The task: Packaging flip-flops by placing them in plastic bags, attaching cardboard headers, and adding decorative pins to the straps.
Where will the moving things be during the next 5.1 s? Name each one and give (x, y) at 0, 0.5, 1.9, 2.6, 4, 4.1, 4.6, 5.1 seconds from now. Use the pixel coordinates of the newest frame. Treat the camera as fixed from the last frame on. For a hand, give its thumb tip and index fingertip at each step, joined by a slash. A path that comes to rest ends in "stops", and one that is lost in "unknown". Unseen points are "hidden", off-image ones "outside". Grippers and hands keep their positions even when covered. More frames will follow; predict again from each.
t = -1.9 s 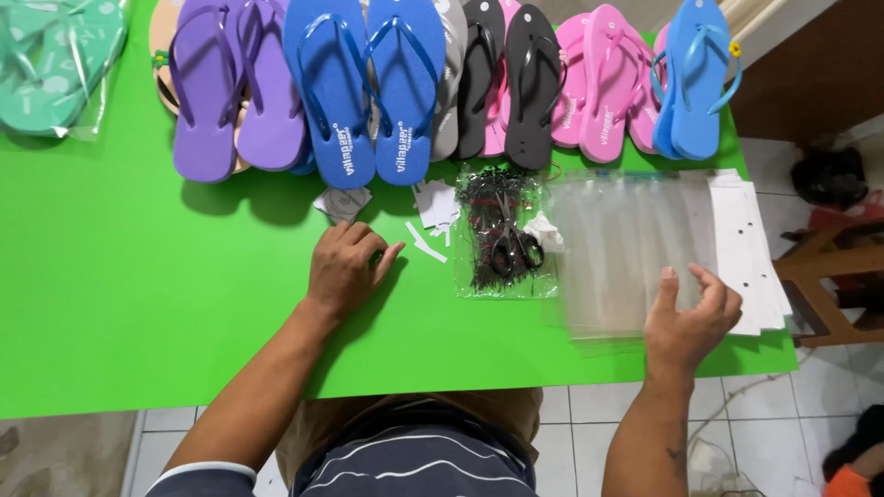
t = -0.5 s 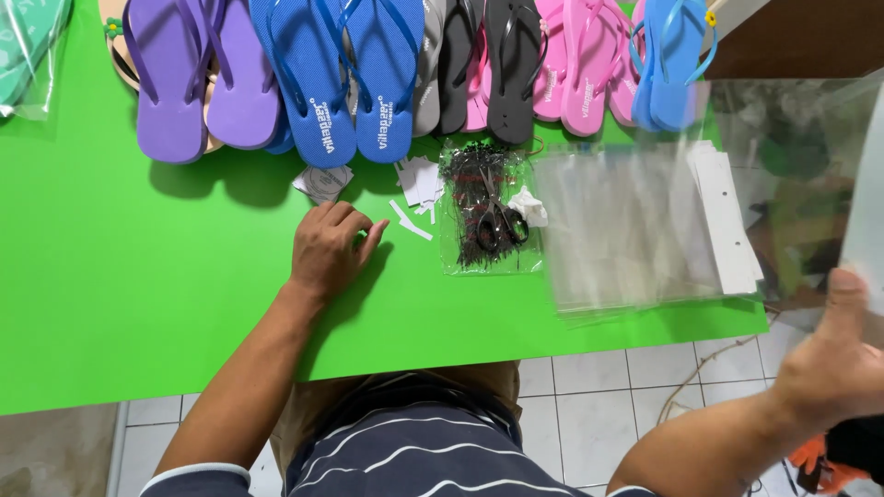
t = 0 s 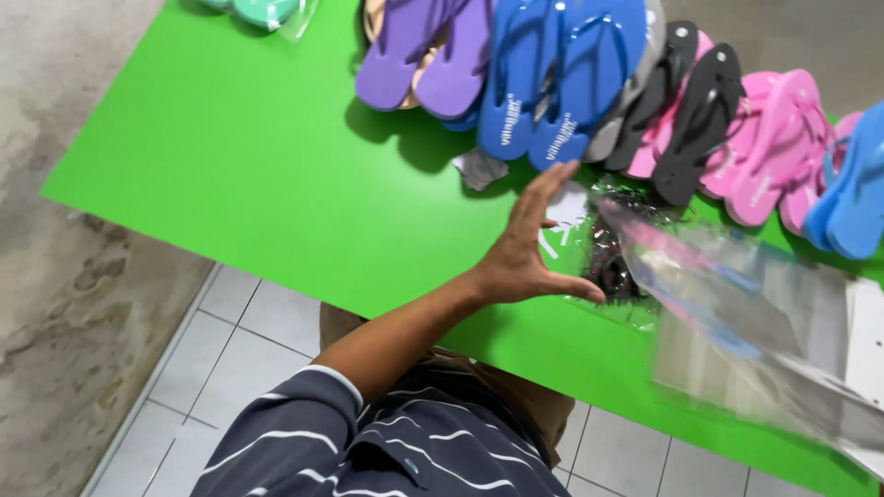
clear plastic bag with white header: hidden (609, 244) (403, 227) (394, 211) (386, 218) stops
pair of dark blue flip-flops: (559, 72) (559, 72) (559, 72) (559, 72) (591, 83) (591, 81) (602, 81) (616, 87)
left hand: (603, 301)/(573, 164) (410, 186)/(415, 177) (369, 164)/(359, 118) (340, 177)/(326, 136) (532, 160)/(523, 164) (539, 155)/(530, 161) (601, 159)/(560, 150) (603, 155)/(570, 143)

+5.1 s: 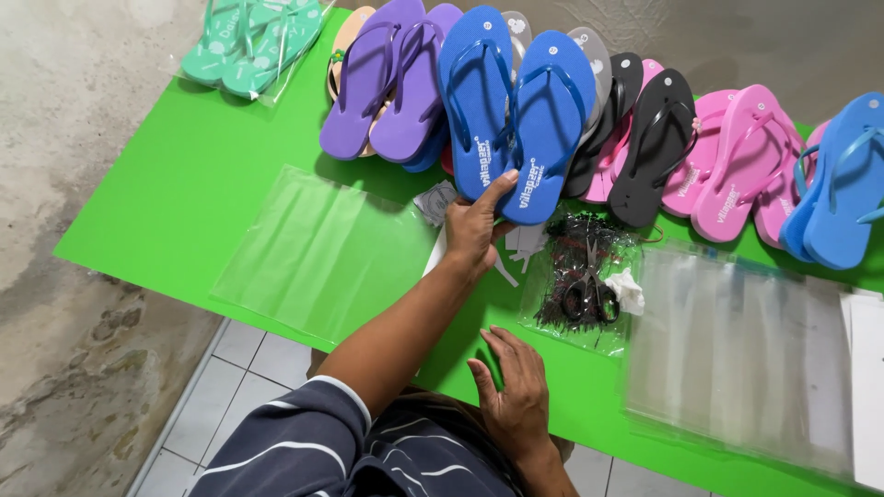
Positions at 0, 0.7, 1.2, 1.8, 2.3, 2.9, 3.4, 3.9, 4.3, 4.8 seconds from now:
pair of dark blue flip-flops: (514, 117) (554, 250) (550, 276) (532, 284) (525, 354) (528, 437) (534, 468) (558, 443) (531, 374) (516, 349)
left hand: (513, 178)/(495, 172) (522, 325)/(513, 305) (521, 372)/(510, 344) (509, 382)/(496, 357) (472, 433)/(469, 411) (443, 469)/(443, 441) (449, 450)/(465, 417) (442, 303)/(428, 263) (430, 298)/(422, 272) (421, 298)/(421, 276)
right hand: (473, 364)/(485, 334) (552, 332)/(549, 325) (555, 340)/(553, 361) (557, 361)/(554, 354) (670, 332)/(621, 311) (636, 382)/(626, 396) (635, 434)/(635, 428) (643, 420)/(643, 421) (610, 359)/(605, 358) (588, 328)/(594, 344)

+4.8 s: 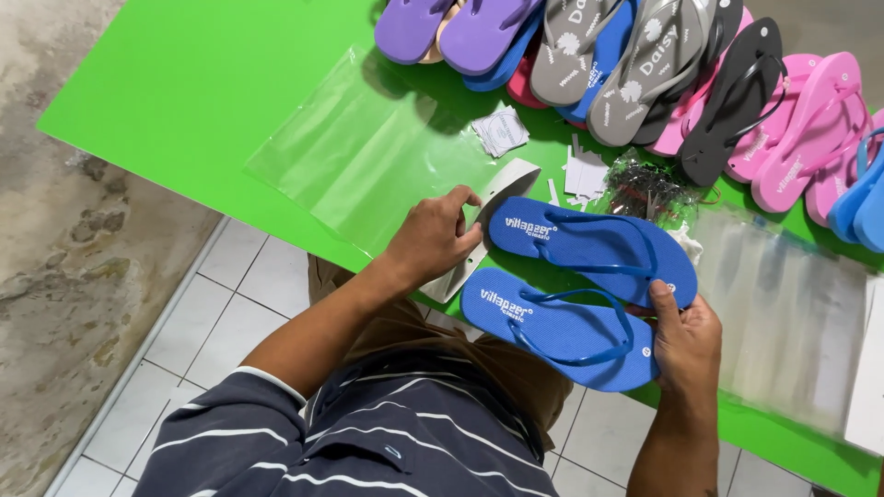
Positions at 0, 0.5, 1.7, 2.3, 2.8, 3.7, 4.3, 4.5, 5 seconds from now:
clear plastic bag with white header: (387, 166) (391, 183) (382, 169) (363, 175) (390, 175) (374, 178) (363, 174) (374, 171) (377, 160)
pair of dark blue flip-flops: (577, 293) (588, 279) (493, 249) (478, 237) (484, 243) (462, 231) (452, 217) (446, 212) (447, 206)
left hand: (476, 231)/(477, 208) (474, 240)/(486, 208) (477, 240)/(488, 193) (469, 236)/(480, 193) (481, 242)/(503, 199) (482, 254)/(503, 200) (467, 238)/(488, 186) (473, 247)/(500, 191) (443, 280)/(443, 221)
right hand: (655, 280)/(655, 296) (669, 280)/(672, 295) (527, 354)/(549, 296) (519, 315)/(590, 241) (551, 271)/(564, 254) (499, 342)/(518, 280) (491, 326)/(531, 245) (480, 323)/(514, 249) (473, 317)/(509, 255)

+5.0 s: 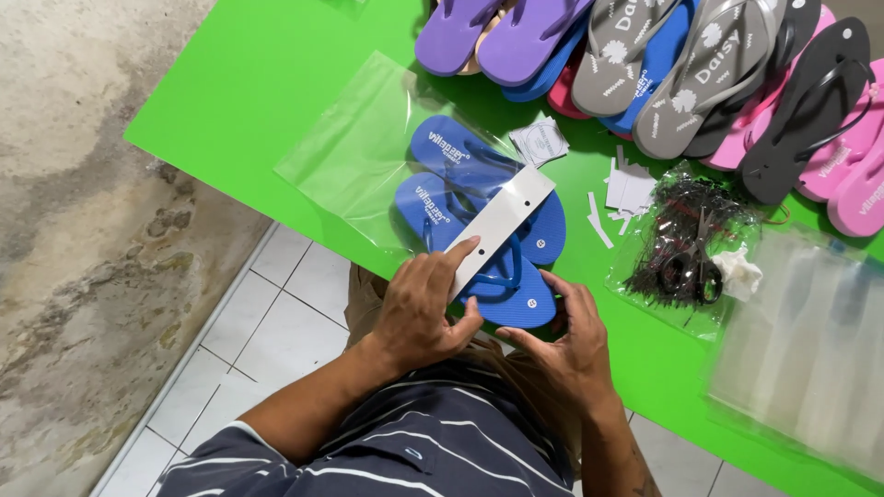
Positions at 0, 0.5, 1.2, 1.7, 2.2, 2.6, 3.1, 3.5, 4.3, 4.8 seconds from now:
clear plastic bag with white header: (412, 175) (410, 159) (406, 176) (408, 163) (425, 187) (410, 186) (404, 175) (406, 159) (407, 152) (393, 162)
pair of dark blue flip-flops: (482, 221) (473, 213) (468, 205) (466, 193) (447, 200) (435, 195) (432, 185) (431, 173) (425, 159) (406, 166)
left hand: (474, 295)/(475, 236) (428, 279)/(444, 221) (510, 276)/(516, 206) (517, 205)/(522, 179) (540, 240)/(563, 213) (503, 251)/(527, 213) (478, 246)/(512, 208) (478, 230)/(482, 205) (440, 252)/(457, 224) (469, 258)/(488, 243)
right hand: (503, 334)/(544, 272) (494, 332)/(530, 271) (536, 268)/(577, 241) (526, 242)/(552, 217) (528, 234)/(545, 229) (520, 250)/(528, 218) (516, 226)/(530, 218) (491, 280)/(518, 221) (474, 263)/(499, 234) (479, 257)/(492, 242)

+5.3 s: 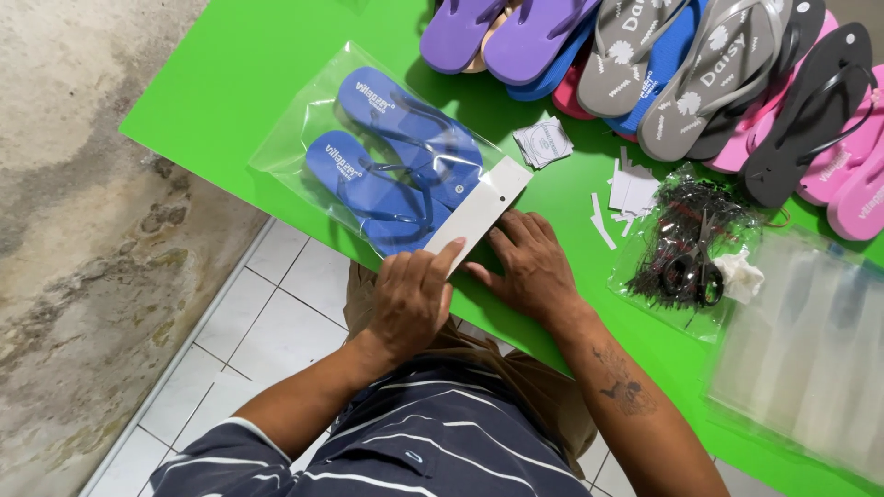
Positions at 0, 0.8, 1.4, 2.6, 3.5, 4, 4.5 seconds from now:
clear plastic bag with white header: (391, 166) (381, 182) (394, 186) (374, 186) (376, 208) (422, 226) (491, 222)
pair of dark blue flip-flops: (395, 168) (381, 178) (387, 179) (374, 181) (369, 198) (409, 221) (477, 220)
left hand: (443, 268)/(463, 243) (469, 283)/(472, 257) (357, 71)/(325, 95) (451, 249)/(419, 217) (463, 221)/(441, 185) (345, 130)/(332, 136) (402, 107)/(401, 121)
right hand: (462, 260)/(491, 243) (462, 261)/(483, 225) (467, 253)/(481, 213) (464, 259)/(477, 241) (475, 267)/(483, 231) (546, 236)/(517, 218) (614, 196)/(593, 193)

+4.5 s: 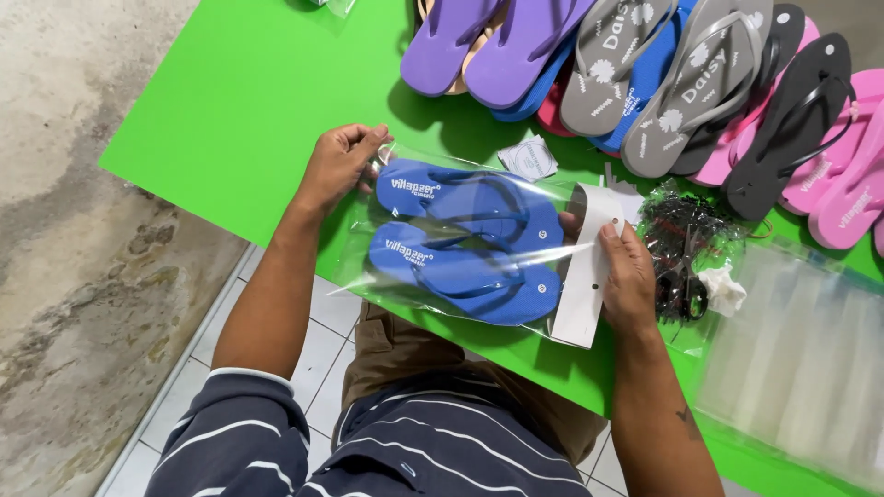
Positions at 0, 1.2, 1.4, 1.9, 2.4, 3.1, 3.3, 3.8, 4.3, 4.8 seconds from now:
pair of dark blue flip-flops: (467, 242) (454, 224) stops
left hand: (386, 131)/(387, 143) (365, 151)/(360, 127) (375, 154)/(361, 125) (385, 157)/(370, 127) (346, 148)/(346, 126) (370, 117)/(362, 116) (433, 175)/(421, 134) (457, 209)/(432, 145) (493, 169)/(484, 129) (527, 165)/(540, 141)
right hand: (602, 219)/(582, 216) (549, 287)/(545, 260) (537, 297)/(535, 253) (530, 289)/(534, 251) (613, 228)/(585, 236) (588, 227)/(580, 251) (590, 226)/(579, 252) (594, 227)/(582, 250) (668, 221)/(657, 220) (666, 224)/(645, 229)

